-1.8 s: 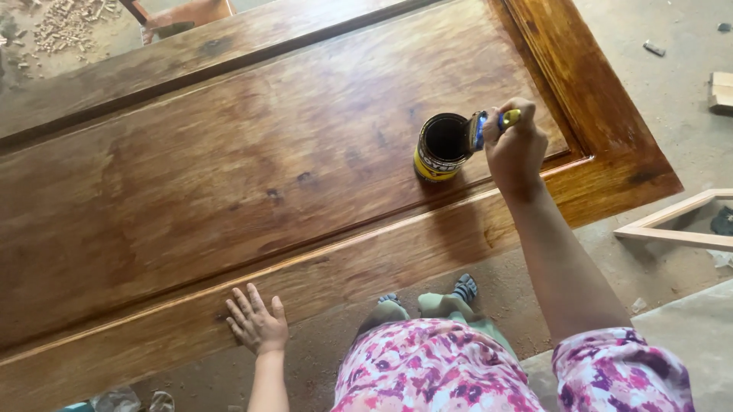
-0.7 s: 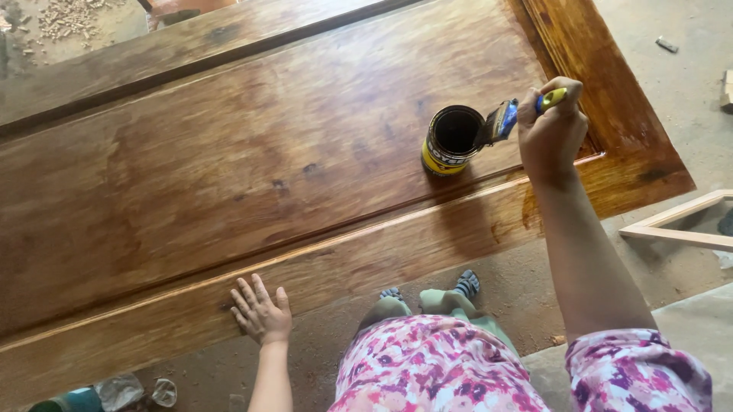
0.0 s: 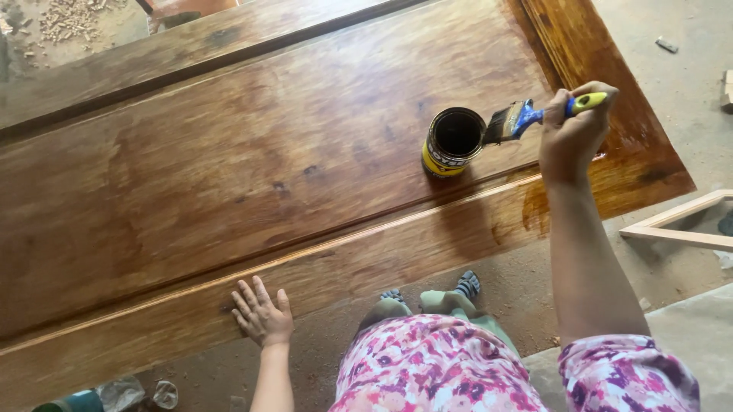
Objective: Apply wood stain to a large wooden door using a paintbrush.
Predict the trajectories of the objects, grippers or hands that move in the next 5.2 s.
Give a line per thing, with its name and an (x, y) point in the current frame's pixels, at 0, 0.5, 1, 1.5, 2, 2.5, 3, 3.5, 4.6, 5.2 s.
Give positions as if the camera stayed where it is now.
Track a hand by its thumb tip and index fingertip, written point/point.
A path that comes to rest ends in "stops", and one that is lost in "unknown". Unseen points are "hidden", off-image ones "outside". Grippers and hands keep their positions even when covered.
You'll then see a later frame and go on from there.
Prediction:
blue and yellow paintbrush: (538, 116) (515, 130) (551, 148) (555, 209) (481, 235) (610, 216) (429, 253) (549, 176) (443, 218) (484, 196)
left hand: (282, 290)/(253, 276) (280, 289)/(252, 274) (279, 291)/(251, 276) (301, 288)/(268, 278) (341, 294)/(308, 281) (341, 291)/(307, 278) (348, 293)/(313, 276) (321, 294)/(299, 270) (427, 185)/(407, 138) (449, 172)/(420, 126)
right hand: (566, 90)/(576, 98) (559, 132)/(541, 138) (584, 150)/(562, 151) (601, 199)/(580, 203) (485, 224)/(491, 228) (602, 209)/(615, 210) (429, 252)/(430, 246) (551, 173)/(555, 171) (442, 226)/(439, 216) (486, 201)/(481, 194)

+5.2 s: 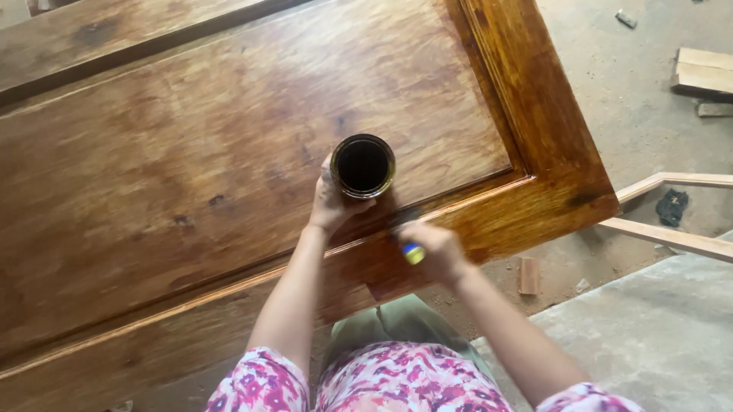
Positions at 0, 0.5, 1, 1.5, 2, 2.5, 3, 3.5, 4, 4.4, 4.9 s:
blue and yellow paintbrush: (407, 237) (522, 175) (327, 243) (505, 164) (342, 212) (526, 172) (423, 225) (441, 213) (541, 170) (548, 143) (537, 107)
open yellow can of wood stain: (363, 168) (265, 173) (242, 178) stops
left hand: (374, 202)/(340, 149) (292, 201)/(249, 166) (226, 225)/(177, 217) (195, 223)/(158, 233) (196, 220)/(159, 229) (194, 221)/(158, 231) (197, 219)/(160, 228) stops
right hand: (410, 241)/(403, 236) (527, 172)/(532, 163) (328, 246)/(327, 235) (499, 159)/(507, 161) (337, 214)/(340, 203) (519, 167)/(528, 168) (423, 216)/(431, 222) (442, 204)/(446, 213) (557, 161)/(561, 168) (533, 138)/(551, 134) (528, 104)/(538, 99)

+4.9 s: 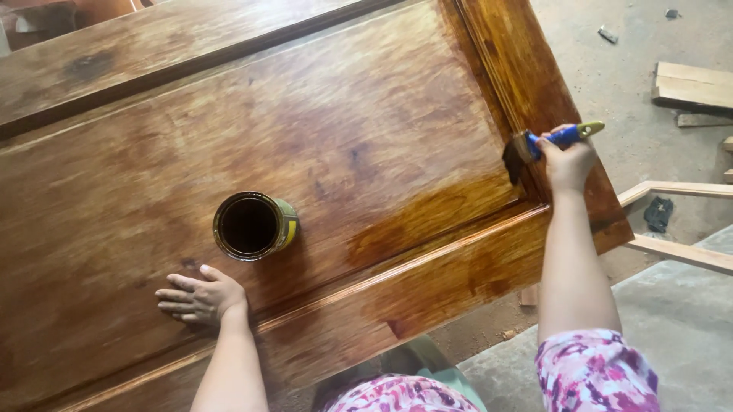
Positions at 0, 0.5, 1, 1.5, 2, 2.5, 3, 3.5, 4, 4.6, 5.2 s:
blue and yellow paintbrush: (550, 142) (562, 196) (396, 212) (433, 199) (419, 175) (424, 171) (344, 216) (471, 164) (495, 167) (514, 181) (525, 197)
right hand: (540, 138)/(551, 134) (559, 190)/(570, 188) (387, 216)/(392, 210) (436, 193)/(441, 191) (409, 176)/(414, 169) (423, 163)/(429, 162) (342, 224)/(334, 218) (471, 156)/(477, 156) (492, 164)/(498, 161) (511, 180)/(515, 177) (521, 191)/(523, 190)

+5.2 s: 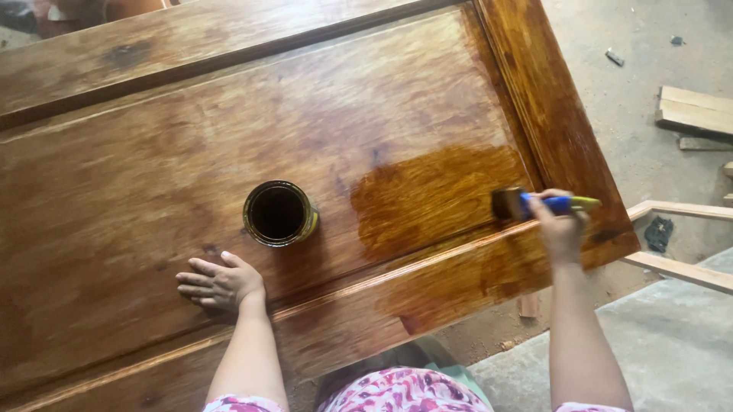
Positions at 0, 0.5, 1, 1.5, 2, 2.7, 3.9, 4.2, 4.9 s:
blue and yellow paintbrush: (541, 204) (537, 152) (528, 117) (420, 154) (413, 147) (399, 166) (357, 244) (518, 194) (445, 225)
right hand: (537, 198)/(539, 197) (525, 148)/(530, 147) (515, 117)/(517, 114) (413, 150)/(420, 144) (410, 143)/(416, 139) (391, 166)/(394, 163) (353, 247)/(355, 241) (515, 187)/(522, 187) (440, 221)/(445, 225)

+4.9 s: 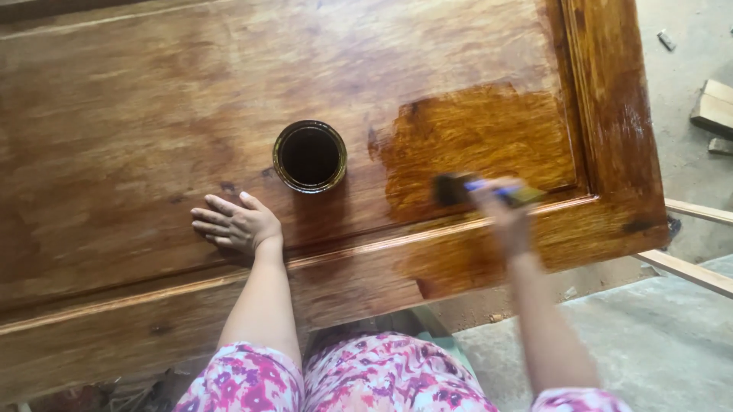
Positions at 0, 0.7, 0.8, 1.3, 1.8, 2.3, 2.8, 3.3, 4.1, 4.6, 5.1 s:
blue and yellow paintbrush: (483, 191) (407, 234) (422, 231) (428, 244) (529, 242) (356, 339) (471, 301) (272, 340) (282, 304) (513, 245) (413, 310)
left hand: (244, 195)/(205, 197) (241, 193)/(202, 196) (241, 192)/(202, 194) (240, 194)/(200, 198) (241, 211)/(212, 192) (193, 225)/(203, 208) (126, 315)/(119, 299) (142, 309)/(110, 297) (139, 310)/(111, 298) (144, 310)/(115, 299) (145, 309)/(116, 297)
right hand: (480, 187)/(483, 191) (404, 236)/(409, 231) (419, 237)/(421, 230) (420, 250)/(412, 242) (510, 238)/(515, 237) (347, 349)/(347, 347) (469, 298)/(473, 298) (268, 344)/(268, 342) (277, 322)/(270, 310) (517, 237)/(519, 239) (413, 314)/(410, 311)

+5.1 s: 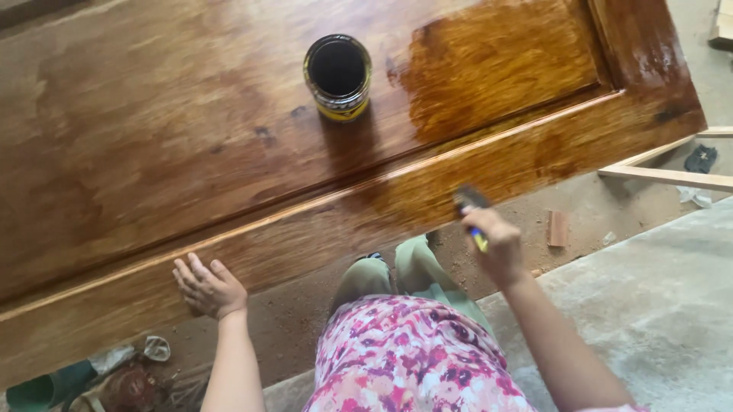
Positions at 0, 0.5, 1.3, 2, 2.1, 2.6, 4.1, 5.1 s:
blue and yellow paintbrush: (472, 217) (655, 151) (624, 93) (479, 73) (504, 52) (607, 39) (394, 12) (331, 87)
left hand: (215, 259)/(188, 252) (220, 258)/(192, 251) (229, 265)/(200, 261) (263, 203)/(236, 198) (286, 184)/(258, 174) (233, 156)/(206, 182) (229, 153)/(200, 174) (232, 153)/(202, 173)
right hand: (472, 222)/(469, 219) (644, 147)/(648, 144) (627, 94)/(630, 85) (478, 78)/(480, 63) (504, 52)/(506, 40) (606, 30)/(612, 30) (389, 12)/outside (329, 95)/(323, 84)

